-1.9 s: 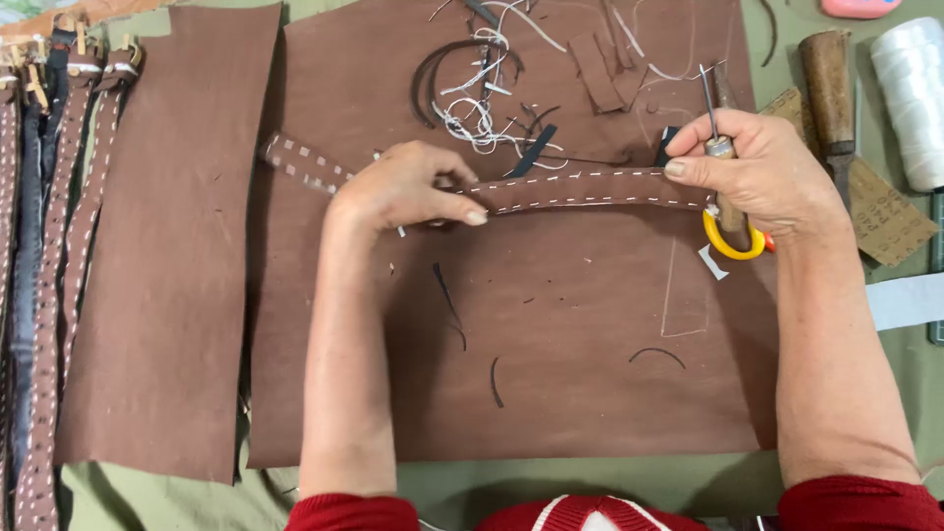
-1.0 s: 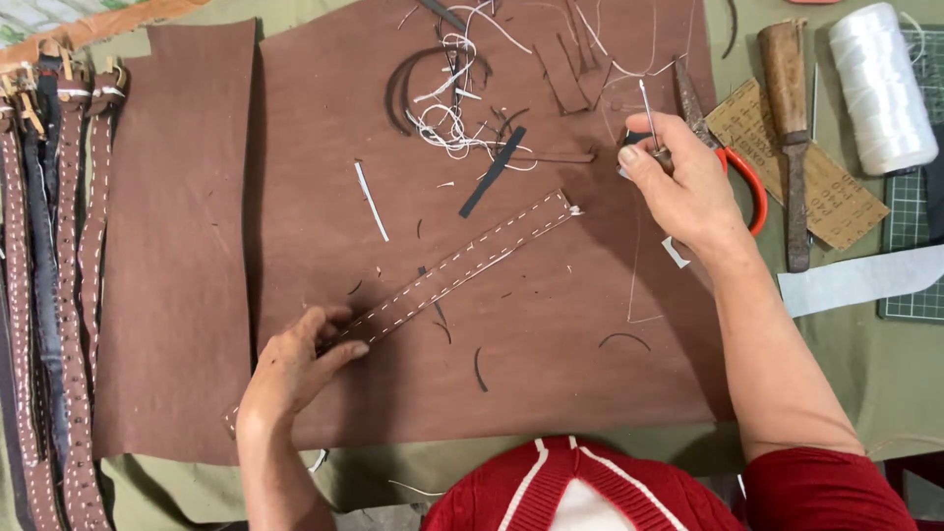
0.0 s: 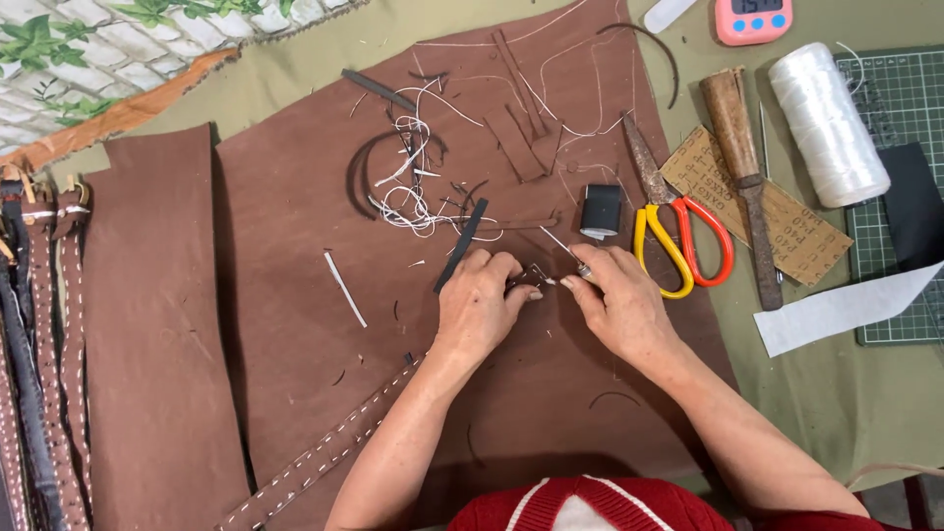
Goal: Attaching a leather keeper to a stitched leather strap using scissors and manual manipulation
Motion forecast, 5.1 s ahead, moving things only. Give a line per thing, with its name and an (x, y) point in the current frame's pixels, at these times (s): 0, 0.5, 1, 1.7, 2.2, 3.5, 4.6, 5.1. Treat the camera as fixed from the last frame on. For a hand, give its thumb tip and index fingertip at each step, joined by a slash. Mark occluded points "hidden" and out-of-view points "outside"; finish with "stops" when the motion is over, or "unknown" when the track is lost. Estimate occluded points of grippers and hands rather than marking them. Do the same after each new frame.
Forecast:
brown leather strap with white stitching: (378, 401) (389, 394) (399, 381) (396, 385) stops
awl with wooden handle: (586, 270) (577, 282) (534, 301) stops
wide black leather keeper strip: (600, 208) (600, 208) (600, 208) (597, 214) (589, 210) (544, 223) (533, 237) (531, 238)
left hand: (531, 295)/(514, 276) (523, 249)/(516, 246) (523, 254)/(523, 246) (531, 260)/(529, 251) (533, 262)/(524, 243) stops
right hand: (566, 283)/(570, 249) (561, 288)/(563, 258) (646, 207)/(644, 198) (611, 214)/(617, 176) (604, 210)/(611, 181) (569, 225)/(583, 192) (549, 240)/(561, 209) (550, 240)/(559, 212)

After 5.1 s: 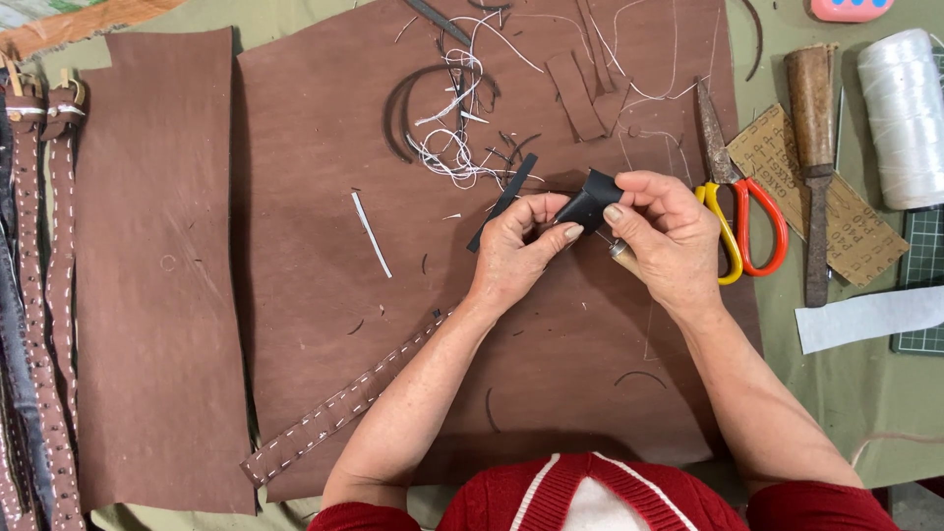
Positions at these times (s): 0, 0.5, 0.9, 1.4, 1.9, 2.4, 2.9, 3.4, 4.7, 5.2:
wide black leather keeper strip: (590, 202) (589, 203) (590, 203) (580, 199) (572, 199) (585, 188) (581, 190) (592, 182) (578, 197) (577, 199)
left hand: (585, 229)/(572, 201) (578, 228)/(566, 200) (578, 229)/(565, 199) (569, 218)/(554, 190) (562, 210)/(554, 187) (562, 213)/(561, 188) (552, 208)/(549, 209) (556, 212)/(552, 212) stops
right hand: (607, 207)/(622, 177) (621, 203)/(616, 175) (625, 196)/(627, 173) (603, 221)/(614, 179) (635, 216)/(608, 193) (595, 194)/(600, 150) (640, 165)/(631, 153) (609, 187)/(622, 163) (628, 184)/(624, 157) (613, 185)/(602, 170)

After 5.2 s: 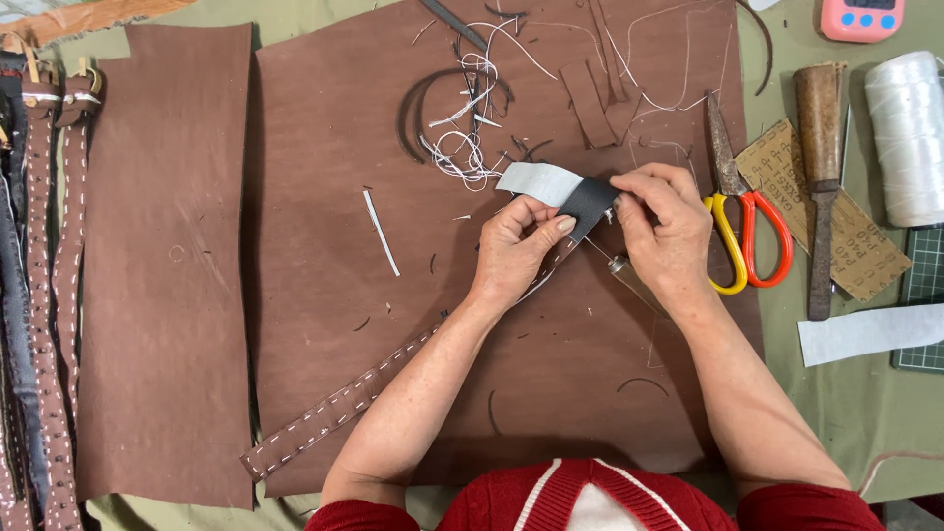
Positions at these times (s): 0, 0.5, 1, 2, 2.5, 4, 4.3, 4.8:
short white backing strip: (538, 181) (534, 178) (534, 178) (534, 180) (534, 177) (575, 200) stops
left hand: (571, 220)/(560, 218) (569, 215)/(558, 212) (567, 216)/(555, 207) (570, 219)/(556, 209) (567, 217)/(554, 203) (577, 224)/(559, 211) (569, 217)/(551, 202) (596, 227)/(580, 170)
right hand: (622, 192)/(612, 177) (599, 206)/(599, 199) (608, 207)/(609, 193) (608, 200)/(605, 201) (627, 193)/(625, 176) (627, 197)/(640, 171) (641, 188)/(647, 169) (600, 207)/(615, 188)

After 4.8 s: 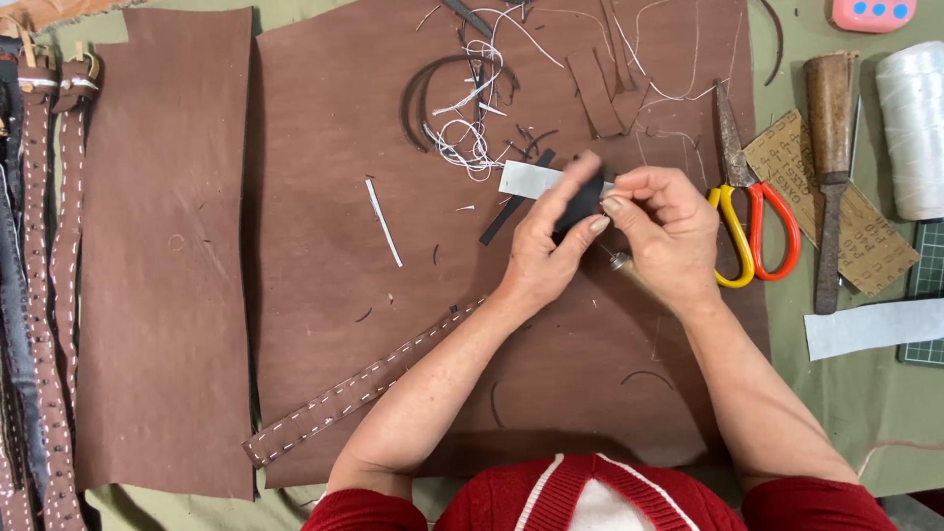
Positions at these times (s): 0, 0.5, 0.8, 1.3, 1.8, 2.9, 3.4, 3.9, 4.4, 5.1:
wide black leather keeper strip: (581, 202) (550, 193) (554, 196) (547, 200) (544, 201) (550, 204) stops
scissors with yellow and red handles: (740, 184) (740, 184) (739, 183) (751, 224) (693, 269) (658, 249) stops
left hand: (602, 218)/(587, 159) (579, 209)/(573, 177) (585, 212)/(578, 177) (578, 208)/(572, 175) (576, 206)/(567, 173) (582, 209)/(576, 178) stops
right hand: (607, 197)/(622, 178) (718, 212)/(723, 181) (737, 239)/(762, 204) (725, 272)/(759, 207) (653, 330)/(691, 260) (623, 306)/(670, 228) (622, 302)/(671, 228) (623, 294)/(675, 224) (625, 286)/(677, 224) (634, 280)/(672, 236)

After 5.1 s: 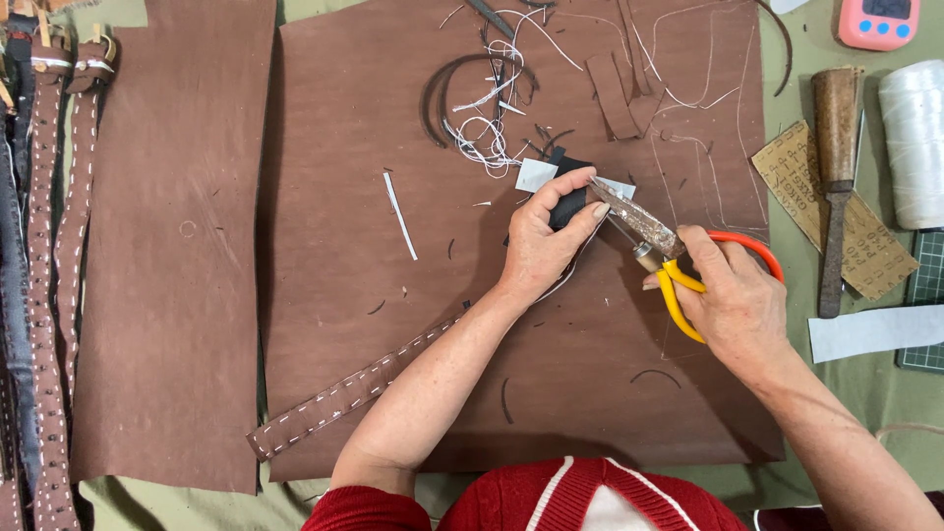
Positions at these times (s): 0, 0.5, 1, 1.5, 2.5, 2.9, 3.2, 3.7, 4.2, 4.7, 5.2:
wide black leather keeper strip: (569, 202) (571, 199) (585, 198) (613, 180) (630, 181) (605, 184) (612, 188) (613, 192) (595, 176) stops
scissors with yellow and red handles: (674, 249) (778, 207) (787, 215) stops
left hand: (600, 207)/(592, 174) (603, 212)/(595, 169) (617, 219)/(604, 162) (602, 209)/(593, 147) (592, 211)/(587, 151) (586, 212)/(594, 152) (582, 213)/(600, 180) (580, 199)/(600, 182) (578, 192)/(575, 165) (588, 195)/(583, 166) (589, 191)/(582, 163)
right hand: (644, 279)/(684, 237) (763, 246)/(796, 199) (626, 190)/(613, 144) (665, 158)/(641, 143) (683, 168)/(670, 149) (660, 172)/(637, 166) (663, 172)/(643, 163) (663, 170)/(644, 162) (623, 185)/(619, 174) (605, 192)/(609, 183) (607, 194)/(609, 185)

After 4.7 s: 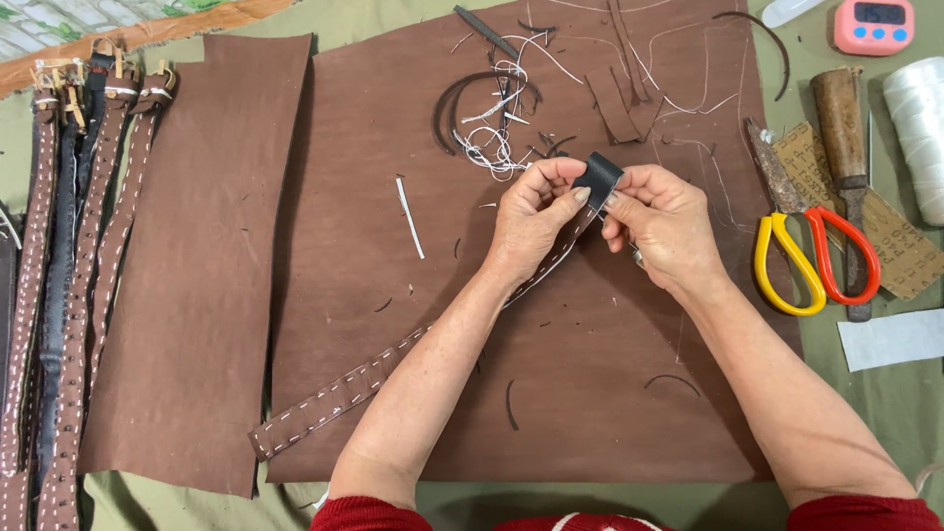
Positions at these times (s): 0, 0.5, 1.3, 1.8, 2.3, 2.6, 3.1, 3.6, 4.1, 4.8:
brown leather strap with white stitching: (426, 329) (427, 329) (428, 327) (430, 326) (429, 326) (486, 303) (419, 332) (491, 306) (492, 305) (431, 324)
wide black leather keeper strip: (597, 178) (597, 180) (606, 181) (604, 177) (630, 170) (603, 197) (634, 201) (625, 197) (621, 194) (616, 196)
short white backing strip: (556, 176) (556, 176) (556, 176) (556, 176) (556, 176) (556, 176) (584, 186) (595, 185) (588, 183) (575, 198)
left hand: (587, 191)/(581, 164) (588, 188)/(580, 162) (581, 179)/(576, 156) (588, 185)/(588, 176) (569, 168)/(580, 170) (583, 179)/(596, 180) (557, 191)/(558, 151) (572, 195)/(570, 184) (599, 202)/(594, 182) (599, 199)/(598, 192)
right hand: (605, 192)/(608, 184) (607, 193)/(608, 185) (608, 190)/(611, 191) (605, 190)/(607, 194) (623, 185)/(624, 193) (596, 211)/(593, 215) (631, 215)/(624, 215) (620, 214)/(616, 212) (611, 208)/(606, 210) (620, 202)/(616, 196)

